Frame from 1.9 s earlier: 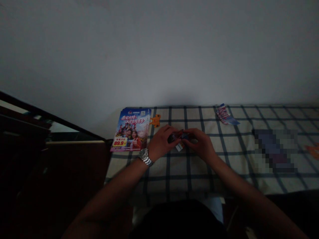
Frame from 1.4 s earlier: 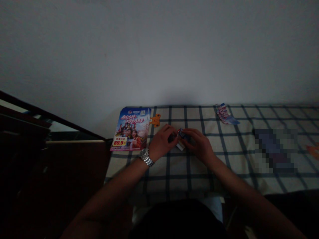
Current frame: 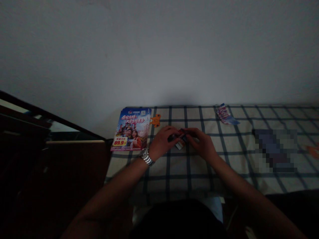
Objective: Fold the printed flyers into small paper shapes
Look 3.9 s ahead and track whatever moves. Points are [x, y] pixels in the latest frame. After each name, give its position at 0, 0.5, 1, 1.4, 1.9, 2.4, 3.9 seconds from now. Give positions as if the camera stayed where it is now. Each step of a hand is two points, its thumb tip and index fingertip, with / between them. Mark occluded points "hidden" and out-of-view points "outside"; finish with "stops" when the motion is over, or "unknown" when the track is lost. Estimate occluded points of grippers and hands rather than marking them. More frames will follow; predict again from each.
small folded blue printed flyer: [180, 139] [181, 139] [180, 134] [180, 133] [181, 132] [181, 135] [177, 139]
left hand: [179, 139]/[181, 135] [178, 138]/[183, 136] [179, 138]/[176, 129] [177, 136]/[177, 134] [179, 138]/[180, 137] [182, 143]/[182, 138] [178, 140]/[177, 135]
right hand: [187, 137]/[185, 131] [186, 135]/[186, 133] [189, 134]/[190, 133] [188, 133]/[189, 132] [188, 132]/[188, 131] [188, 134]/[189, 132] [182, 140]/[180, 134]

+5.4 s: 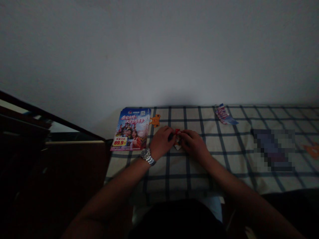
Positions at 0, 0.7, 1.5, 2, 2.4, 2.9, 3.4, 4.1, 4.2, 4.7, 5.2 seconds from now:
right hand: [183, 141]/[177, 135] [181, 142]/[178, 137] [184, 136]/[182, 131] [183, 136]/[179, 129] [184, 136]/[182, 132] [185, 135]/[183, 130] [185, 132]/[184, 129] [187, 130]/[187, 132] stops

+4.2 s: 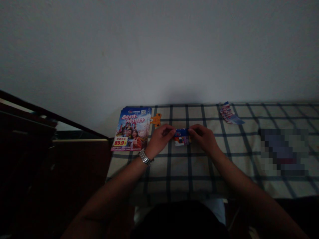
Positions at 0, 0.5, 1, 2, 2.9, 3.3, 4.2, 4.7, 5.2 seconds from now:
right hand: [189, 130]/[189, 132] [188, 130]/[188, 132] [189, 130]/[190, 132] [187, 132]/[187, 133] [192, 128]/[191, 128] [192, 129]/[192, 131] [186, 135]/[185, 137] stops

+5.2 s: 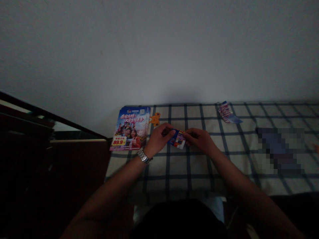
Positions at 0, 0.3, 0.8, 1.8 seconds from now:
small folded blue printed flyer: [177, 139] [178, 139] [179, 133] [179, 136]
right hand: [184, 135]/[183, 137] [183, 136]/[183, 137] [186, 132]/[184, 129] [185, 133]/[184, 127]

